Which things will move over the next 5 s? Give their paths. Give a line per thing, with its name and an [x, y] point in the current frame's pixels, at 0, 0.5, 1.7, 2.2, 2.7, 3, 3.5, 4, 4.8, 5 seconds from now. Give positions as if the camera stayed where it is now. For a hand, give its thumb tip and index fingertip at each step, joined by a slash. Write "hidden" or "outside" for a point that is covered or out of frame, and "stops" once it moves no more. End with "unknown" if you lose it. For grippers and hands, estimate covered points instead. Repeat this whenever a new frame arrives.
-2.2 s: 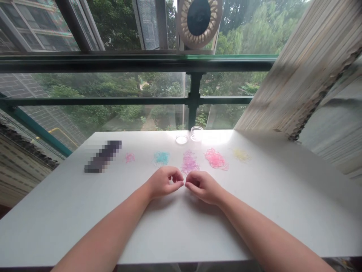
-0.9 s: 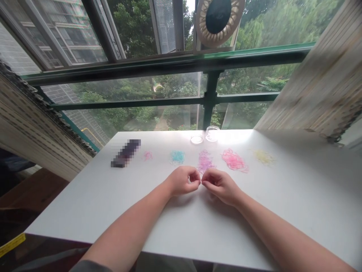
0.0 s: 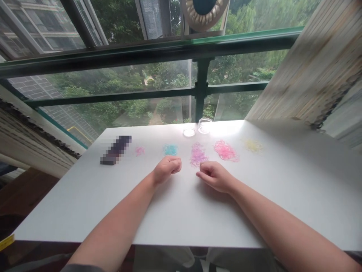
small pink-purple rubber band: [194, 171] [197, 170] [194, 169] [195, 170] [195, 167] [202, 160] [203, 160] hidden hidden hidden
left hand: [183, 163]/[174, 170] [196, 174]/[196, 171] [195, 171]/[192, 172] [196, 173]/[193, 174] [193, 169]/[191, 170] [187, 163]/[186, 164] [177, 157]/[175, 158] [149, 145]/[149, 145] stops
right hand: [198, 175]/[210, 178] [197, 167]/[202, 173] [199, 171]/[194, 167] [200, 170]/[197, 172] [200, 168]/[200, 169] [205, 161]/[203, 163] [207, 161]/[203, 162] [216, 160]/[204, 157] [210, 161]/[203, 146] [211, 160]/[208, 142]

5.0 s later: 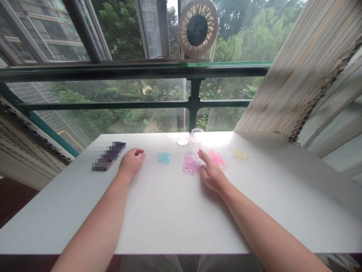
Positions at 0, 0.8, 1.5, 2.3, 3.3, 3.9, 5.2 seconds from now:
small pink-purple rubber band: hidden hidden hidden [131, 159] [188, 175] stops
left hand: [144, 155]/[143, 153] [134, 153]/[138, 151] unknown
right hand: [202, 168]/[199, 151] [205, 166]/[203, 149] [203, 172]/[198, 154] [200, 172]/[197, 159] [190, 181]/[189, 176] [192, 179]/[192, 181] [194, 182]/[194, 183]

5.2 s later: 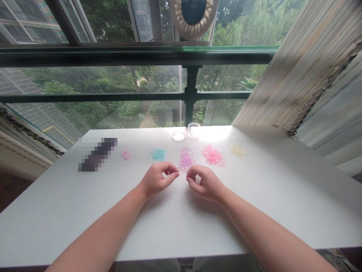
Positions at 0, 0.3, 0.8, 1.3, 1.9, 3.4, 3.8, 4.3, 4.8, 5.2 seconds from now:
small pink-purple rubber band: [183, 176] [183, 178] [183, 175] [184, 174] [183, 173] [184, 176] [184, 175] [185, 175] [186, 176] [190, 173]
right hand: [190, 181]/[190, 182] [185, 181]/[185, 181] [188, 179]/[188, 181] [190, 177]/[189, 179] [188, 181]/[187, 175] [189, 179]/[188, 181] [191, 177]/[189, 179] stops

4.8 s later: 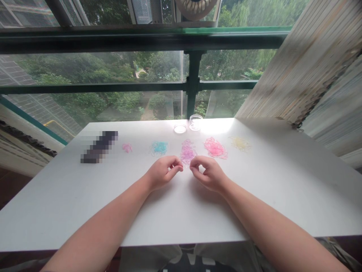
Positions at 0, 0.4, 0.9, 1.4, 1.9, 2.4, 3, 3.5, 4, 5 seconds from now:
small pink-purple rubber band: [187, 168] [191, 165] [197, 158] [195, 157] [195, 155] hidden hidden hidden hidden hidden
left hand: [181, 167]/[182, 170] [178, 162]/[180, 162] [174, 159]/[176, 160] [174, 160]/[175, 161] [169, 156]/[169, 157] [165, 153]/[165, 154] [156, 148]/[156, 149] [126, 152]/[125, 146] [124, 151]/[126, 149] [125, 147]/[128, 148]
right hand: [194, 169]/[192, 172] [195, 168]/[193, 170] [200, 159]/[198, 161] [198, 158]/[195, 159] [199, 158]/[195, 158] [202, 158]/[192, 154] [203, 157]/[198, 142] [198, 161]/[194, 153] [196, 164]/[192, 156] [195, 166]/[191, 159]

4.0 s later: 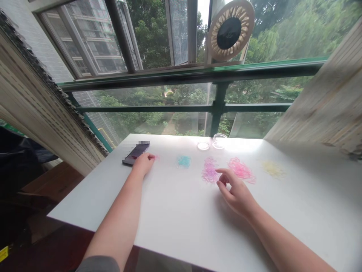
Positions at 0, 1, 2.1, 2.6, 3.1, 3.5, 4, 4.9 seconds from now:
small pink rubber band: hidden [156, 157] [208, 184] [208, 183] [208, 186] [206, 186] [203, 185] [208, 186]
left hand: [153, 159]/[154, 158] [155, 156]/[157, 157] [207, 185]/[203, 183] [202, 182]/[205, 183] [203, 187]/[205, 189] [201, 188]/[202, 190] [201, 186]/[201, 189] [204, 185]/[206, 186]
right hand: [220, 183]/[216, 173] [219, 184]/[215, 176] [211, 191]/[210, 189] [214, 188]/[212, 191] [213, 189]/[211, 190] [211, 188]/[209, 192] [211, 188]/[211, 185] [210, 187]/[212, 190]

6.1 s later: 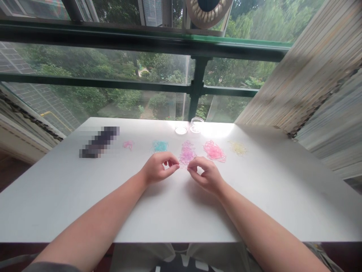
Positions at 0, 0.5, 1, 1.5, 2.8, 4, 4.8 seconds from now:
small pink rubber band: [184, 167] [187, 168] [185, 168] [185, 168] [186, 167] [219, 149] [216, 149]
left hand: [178, 166]/[178, 167] [180, 170]/[180, 169] [180, 169]/[180, 170] [180, 169]/[180, 170] [181, 169]/[181, 167] [167, 155]/[166, 157] [154, 145]/[152, 146]
right hand: [191, 170]/[191, 173] [191, 170]/[190, 172] [190, 171]/[189, 170] [191, 171]/[189, 173] [191, 171]/[190, 173] [224, 152]/[218, 151] [218, 151]/[218, 153]

